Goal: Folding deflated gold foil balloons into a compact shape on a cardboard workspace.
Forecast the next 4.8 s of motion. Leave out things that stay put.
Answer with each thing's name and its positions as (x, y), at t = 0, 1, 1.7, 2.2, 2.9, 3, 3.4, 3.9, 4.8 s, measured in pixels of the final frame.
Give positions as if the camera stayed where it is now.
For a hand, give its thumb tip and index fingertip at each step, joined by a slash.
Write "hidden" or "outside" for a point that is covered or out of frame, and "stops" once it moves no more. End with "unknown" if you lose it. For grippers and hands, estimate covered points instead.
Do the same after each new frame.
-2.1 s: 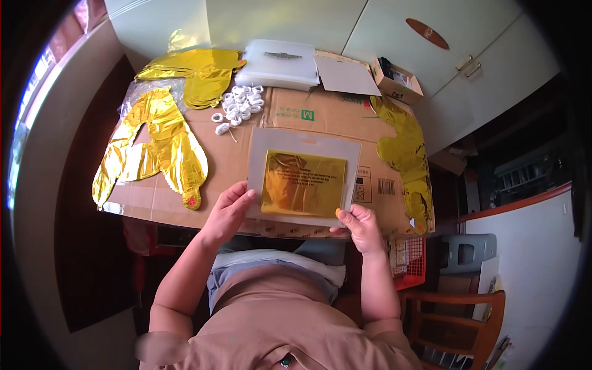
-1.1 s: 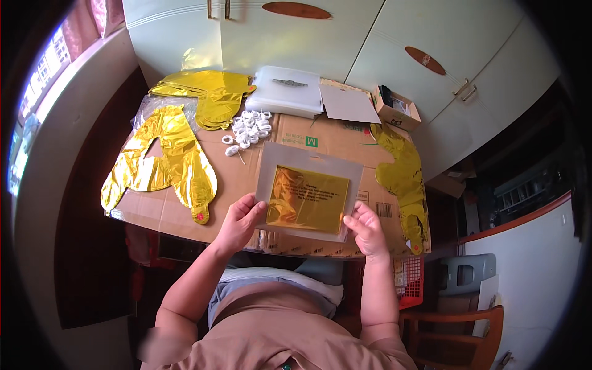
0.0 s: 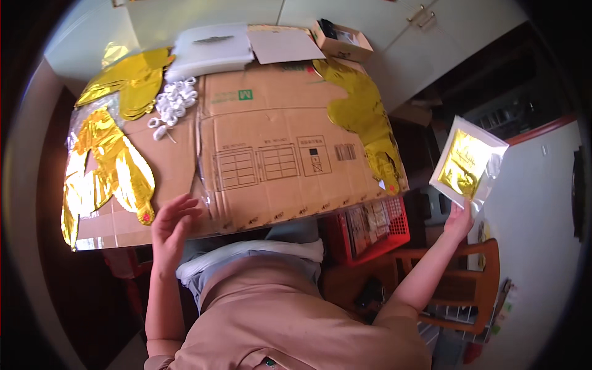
gold foil letter A balloon: (106, 168) (106, 168) (102, 165) (103, 166) (87, 141) (84, 141) (72, 142) (48, 82) (233, 145)
left hand: (188, 217)/(187, 195) (162, 232)/(161, 219) (149, 218)/(150, 207) (136, 190)/(129, 193) (148, 198)/(141, 176) (138, 188)/(132, 167) (121, 162)/(115, 138) (120, 167)/(115, 141) (97, 127)/(96, 111)
right hand: (468, 195)/(467, 191) (322, 245)/(324, 246) (157, 196)/(152, 197) (148, 190)/(151, 185) (69, 83)/(77, 82) (61, 96)/(65, 96) unknown

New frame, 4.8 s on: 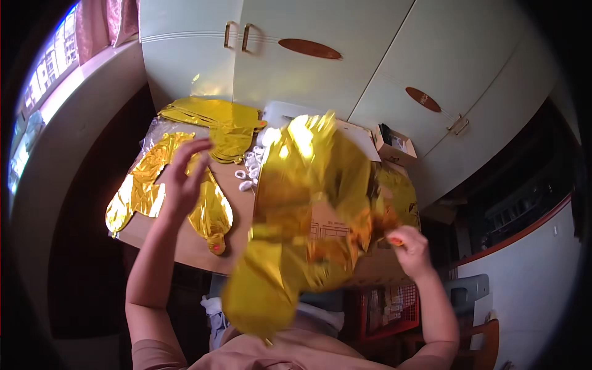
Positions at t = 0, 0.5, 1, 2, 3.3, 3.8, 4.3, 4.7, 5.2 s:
gold foil letter A balloon: (305, 217) (321, 242) (327, 218) (295, 210) stops
gold foil character balloon: (222, 120) (222, 120) (222, 120) (214, 114) (219, 112) (220, 113) (218, 113) (221, 120) (138, 74)
left hand: (208, 158)/(210, 144) (300, 218)/(302, 193) (304, 237)/(307, 209) (253, 137)/(251, 129) (253, 121)/(253, 118) (257, 132)/(258, 131) (249, 119)/(246, 121) (229, 107)/(226, 104) (139, 64)/(136, 53)
right hand: (396, 242)/(392, 237) (386, 255)/(387, 251) (391, 262)/(384, 265) (342, 184)/(341, 175) (266, 127)/(264, 125) (266, 127)/(263, 126) (263, 127)/(263, 127) (238, 135)/(237, 128) (234, 145)/(233, 130)

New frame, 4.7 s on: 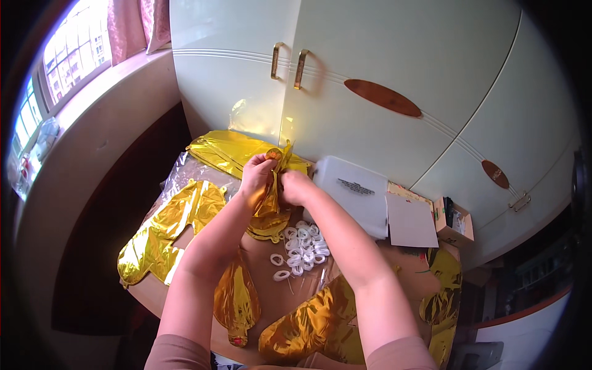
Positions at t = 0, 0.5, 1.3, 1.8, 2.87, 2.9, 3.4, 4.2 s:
gold foil character balloon: (262, 176) (161, 101) (327, 310) outside (369, 314) (368, 314) (374, 314) (387, 329)
left hand: (273, 158)/(270, 154) (160, 90)/(156, 75) (279, 228)/(205, 80) outside/(394, 355) (341, 320)/(341, 295) (340, 320)/(342, 297) (344, 328)/(350, 311) (402, 366)/(409, 362)
right hand: (281, 193)/(281, 183) (274, 205)/(276, 185) (348, 305)/(397, 280) (495, 284)/(495, 269) (411, 266)/(417, 262) (410, 266)/(416, 262) (416, 264)/(421, 260) (441, 352)/(445, 348)

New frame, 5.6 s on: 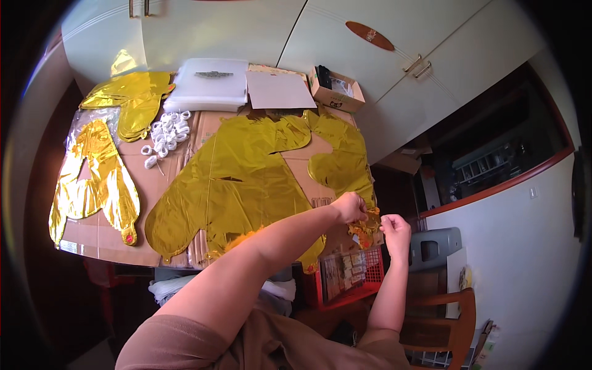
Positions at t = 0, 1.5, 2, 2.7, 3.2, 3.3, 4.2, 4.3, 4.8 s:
gold foil curved character balloon: (344, 168) (357, 150) (380, 59) (269, 1) (189, 50) (179, 58) (221, 37) (218, 56) (261, 213)
left hand: (367, 219)/(362, 215) (372, 112)/(369, 123) (404, 19)/(393, 22) unknown
right hand: (384, 217)/(383, 219) (353, 179)/(363, 168) (339, 176)/(347, 167) (338, 176)/(349, 163) (341, 158)/(350, 139) (337, 157)/(345, 141) (278, 88)/(268, 82) (314, 70)/(308, 59) (278, 150)/(269, 142)

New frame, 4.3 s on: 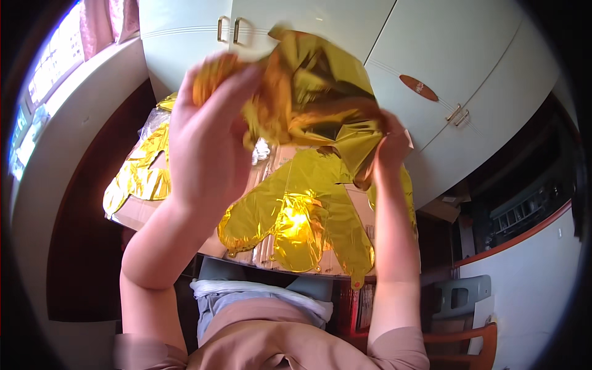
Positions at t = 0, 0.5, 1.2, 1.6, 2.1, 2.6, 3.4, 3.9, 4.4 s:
gold foil curved character balloon: (314, 97) (317, 234) (311, 217) (313, 220) (314, 218) (314, 218) (310, 221) stops
left hand: (245, 80)/(239, 58) (286, 287)/(286, 278) (281, 266)/(270, 239) (279, 273)/(276, 247) (292, 254)/(298, 238) (292, 257)/(296, 240) (228, 235)/(215, 208) (241, 242)/(219, 209) (243, 232)/(231, 202)
right hand: (381, 118)/(377, 110) (341, 182)/(335, 174) (337, 167)/(332, 160) (335, 169)/(327, 160) (344, 168)/(330, 155) (330, 180)/(330, 166) (326, 181)/(328, 169) (319, 182)/(321, 171) (318, 182)/(320, 172)

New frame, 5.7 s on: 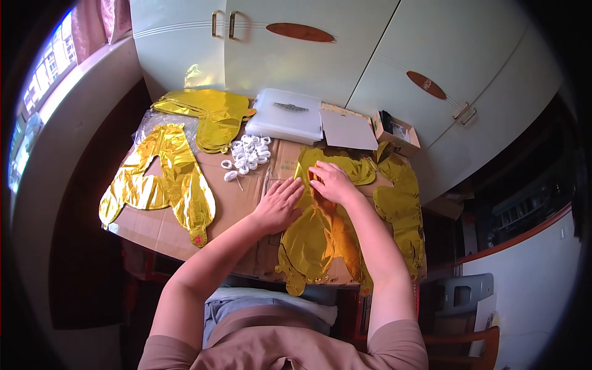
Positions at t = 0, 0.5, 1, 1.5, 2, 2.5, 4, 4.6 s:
gold foil letter A balloon: (314, 222) (314, 221) (314, 218) (313, 221) (311, 221) (316, 221) (339, 222) (342, 223)
gold foil character balloon: (313, 211) (312, 210) (313, 208) (312, 212) (309, 211) (312, 208) (323, 188) (325, 189)
gold foil curved character balloon: (314, 236) (314, 235) (313, 233) (311, 236) (309, 235) (311, 235) (312, 212) (314, 213)
left hand: (300, 211)/(301, 185) (301, 216)/(301, 187) (302, 219)/(301, 189) (303, 220)/(303, 187) (288, 282)/(289, 243) (293, 225)/(294, 217) (299, 190)/(301, 176) (301, 191)/(304, 173)
right hand: (312, 182)/(312, 168) (308, 170)/(303, 160) (303, 167)/(300, 160) (298, 167)/(299, 160) (298, 168)/(299, 161) (299, 168)/(300, 161) (284, 239)/(285, 227) (284, 245)/(285, 231)

